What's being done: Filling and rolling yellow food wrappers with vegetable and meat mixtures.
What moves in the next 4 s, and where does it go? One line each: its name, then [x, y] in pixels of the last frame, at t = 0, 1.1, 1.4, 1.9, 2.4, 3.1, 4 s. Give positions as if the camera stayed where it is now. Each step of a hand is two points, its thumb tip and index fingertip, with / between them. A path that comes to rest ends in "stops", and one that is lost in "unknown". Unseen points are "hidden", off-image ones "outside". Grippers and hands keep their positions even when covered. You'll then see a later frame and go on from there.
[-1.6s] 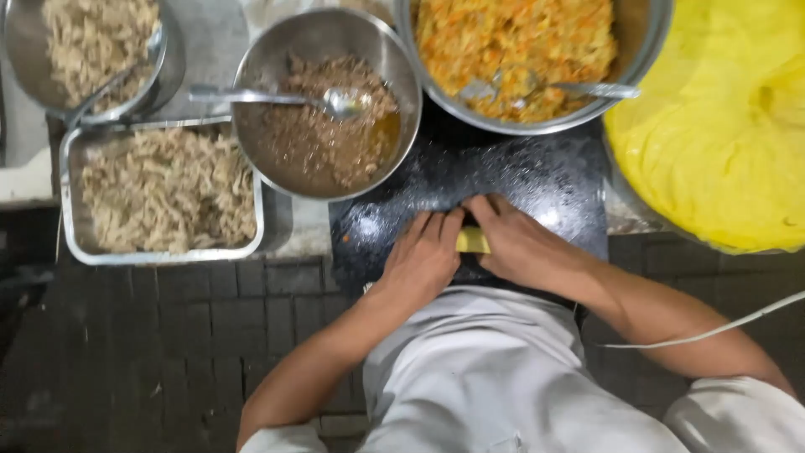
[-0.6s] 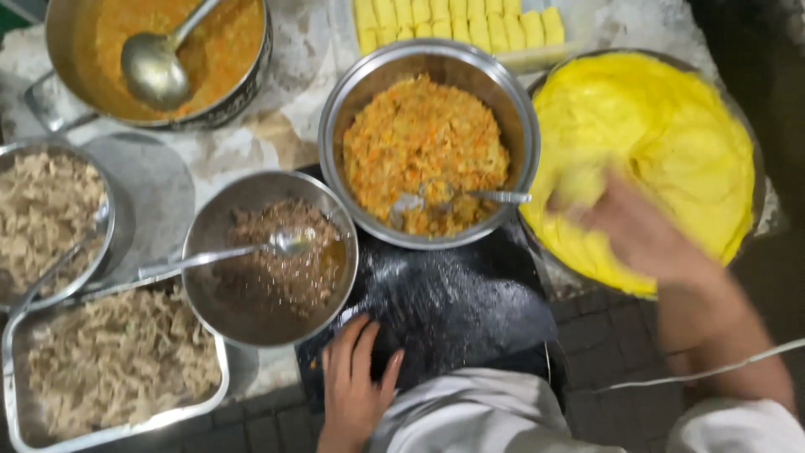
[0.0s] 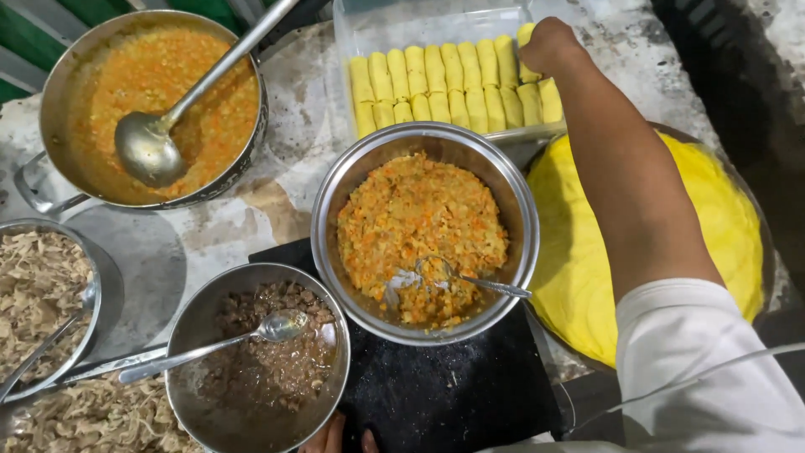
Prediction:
yellow filled roll: [527, 45] [533, 63] [533, 63] [533, 63] [533, 63] hidden hidden
thin yellow wrapper: hidden hidden hidden hidden hidden [635, 439] [416, 440]
left hand: [370, 419]/[343, 406] [382, 429]/[362, 414] [414, 426]/[402, 410] [502, 419]/[502, 404] [494, 431]/[489, 415] outside/[464, 410] [387, 426]/[364, 403]
right hand: [524, 54]/[540, 60] [642, 229]/[634, 218] [691, 191]/[681, 193] [658, 173]/[682, 198] [611, 190]/[609, 196] [686, 360]/[690, 370] [468, 390]/[471, 373]

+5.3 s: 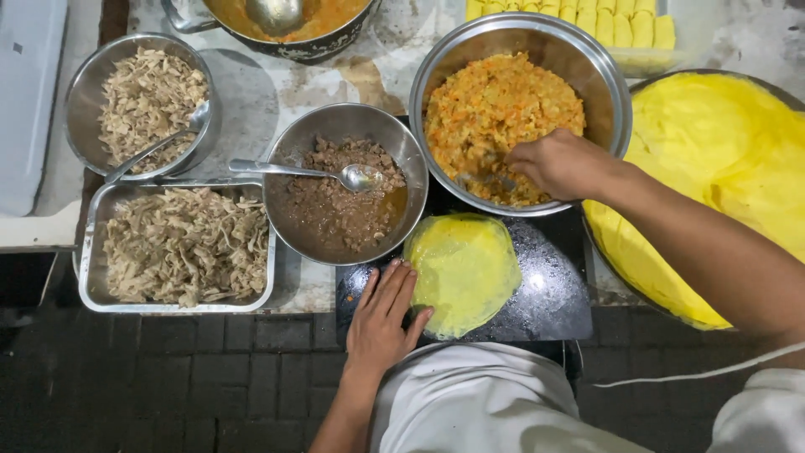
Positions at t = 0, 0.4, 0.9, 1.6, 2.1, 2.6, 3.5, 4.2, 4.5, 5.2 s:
metal spoon with patterned handle: [506, 164] [504, 176] [487, 288] [483, 300] [537, 167] [524, 193] stops
left hand: [436, 311]/[416, 273] [433, 311]/[415, 276] [460, 305]/[461, 283] [464, 305]/[471, 287] [436, 315]/[462, 295] [452, 317]/[452, 299] [458, 310]/[459, 297] [423, 311]/[429, 295] [418, 309]/[428, 304] [428, 323]/[435, 316]
right hand: [515, 167]/[511, 169] [534, 173]/[530, 185] [513, 303]/[502, 288] [501, 315]/[507, 317] [565, 168]/[558, 168] [459, 316]/[450, 277] [470, 308]/[460, 290] [405, 165]/[391, 175] [376, 166]/[364, 152] [385, 165]/[409, 164]

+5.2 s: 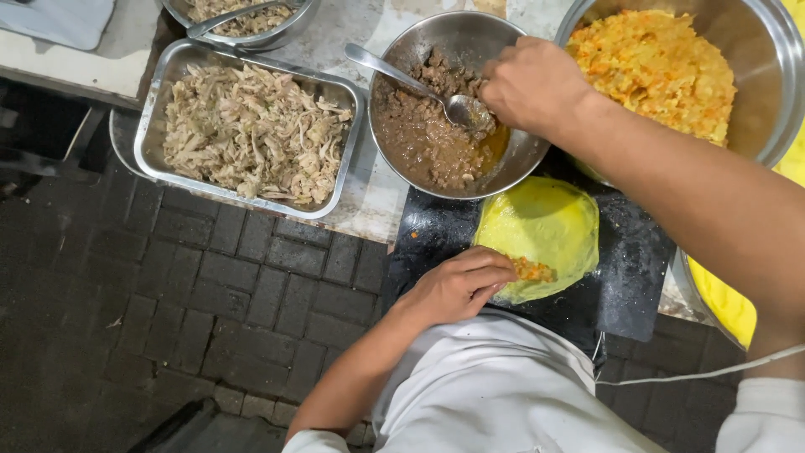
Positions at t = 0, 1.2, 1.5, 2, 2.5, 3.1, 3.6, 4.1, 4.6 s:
left hand: [504, 283]/[516, 278] [517, 255]/[522, 249] [534, 265]/[536, 250] [517, 260]/[527, 254] [541, 269]/[546, 251] [525, 275]/[541, 268] [512, 266]/[521, 258] [515, 259]/[528, 265] [528, 262]/[534, 251]
right hand: [503, 103]/[532, 109] [548, 259]/[539, 250] [538, 261]/[531, 235] [554, 266]/[533, 249] [543, 128]/[531, 103] [503, 134]/[515, 134] [563, 271]/[558, 255] [561, 270]/[558, 247] [566, 277]/[561, 252]

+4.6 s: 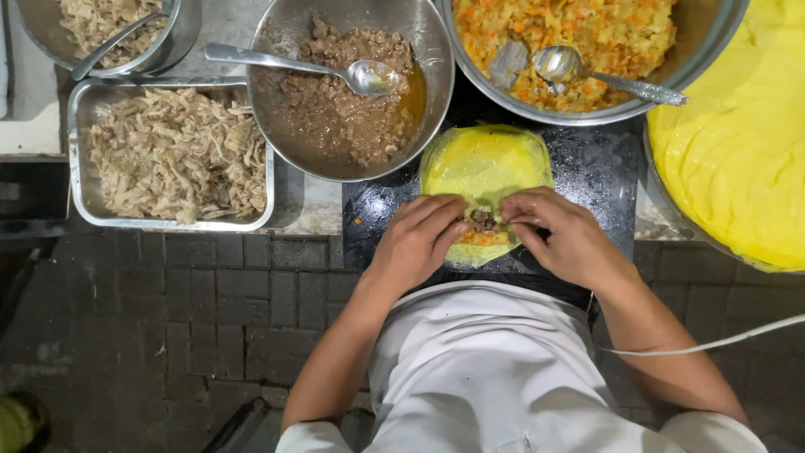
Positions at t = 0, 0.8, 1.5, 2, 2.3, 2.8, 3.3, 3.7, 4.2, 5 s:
left hand: [465, 223]/[471, 210] [457, 225]/[474, 214] [458, 227]/[472, 222] [461, 232]/[464, 220] [447, 230]/[456, 218] [452, 229]/[458, 223] [415, 229]/[422, 216] [459, 240]/[462, 222] [460, 229]/[467, 233] [452, 231]/[461, 228]
right hand: [517, 228]/[504, 204] [494, 241]/[490, 209] [501, 199]/[499, 175] [397, 62]/[420, 54] [413, 60]/[438, 58] [428, 58]/[442, 66] [443, 124]/[442, 140] [480, 227]/[470, 220] [520, 212]/[511, 204] [489, 235]/[485, 229]

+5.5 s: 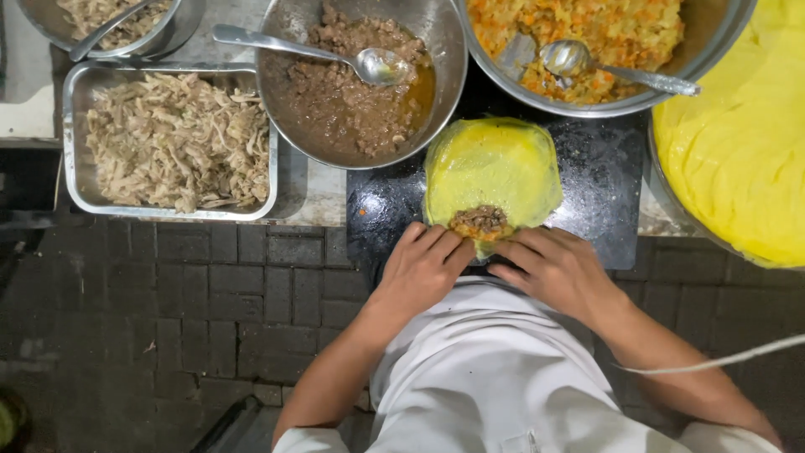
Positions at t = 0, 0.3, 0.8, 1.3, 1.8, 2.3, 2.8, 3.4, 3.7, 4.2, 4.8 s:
thin yellow wrapper: [492, 184] [493, 183] [490, 190] [493, 186] [494, 179] [493, 175] [490, 169] stops
left hand: [475, 246]/[472, 247] [485, 260]/[473, 250] [457, 246]/[463, 249] [473, 250]/[468, 247] [484, 257]/[474, 247] [477, 227]/[478, 222] [478, 190]/[476, 186] [479, 210]/[482, 196] [469, 220]/[469, 193] [433, 210]/[434, 204] [480, 214]/[481, 211]
right hand: [493, 264]/[495, 249] [479, 244]/[484, 215] [508, 120]/[538, 121] [500, 262]/[510, 245] [487, 248]/[489, 244] [486, 241]/[490, 202] [493, 201]/[490, 192] [487, 221]/[484, 194] [491, 234]/[495, 191] [527, 204]/[525, 197] [486, 220]/[493, 202]

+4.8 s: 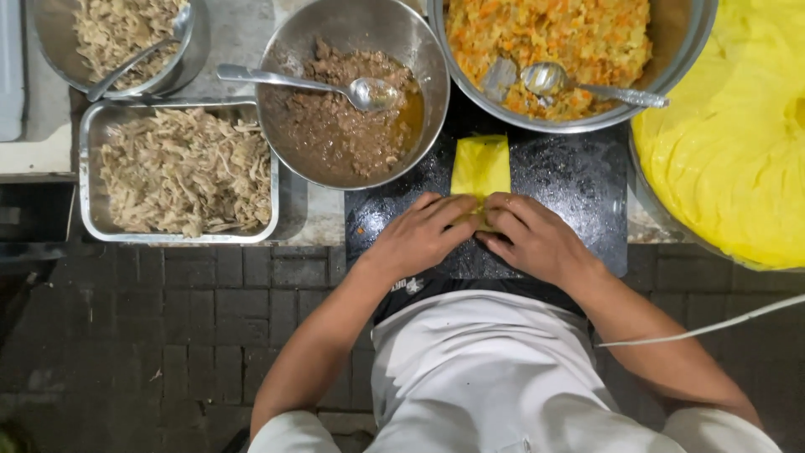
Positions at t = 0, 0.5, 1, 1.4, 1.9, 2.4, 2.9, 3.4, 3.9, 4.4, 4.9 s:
thin yellow wrapper: [481, 180] [481, 173] [482, 173] [485, 165] [493, 165] [488, 196] [489, 199] [497, 224] [538, 236] [568, 243] outside
left hand: [472, 228]/[474, 225] [475, 184]/[467, 143] [473, 206]/[480, 189] [480, 187]/[479, 169] [483, 186]/[481, 153] [472, 206]/[469, 183] [487, 223]/[483, 184] [479, 223]/[483, 204] [515, 258]/[527, 243] [543, 251]/[567, 227] [461, 241]/[434, 218]
right hand: [480, 234]/[486, 216] [491, 173]/[509, 157] [493, 209]/[493, 189] [501, 166]/[501, 151] [493, 172]/[493, 152] [500, 178]/[501, 168] [497, 207]/[486, 190] [497, 241]/[479, 194] [526, 251]/[497, 232] [573, 257]/[554, 216] outside

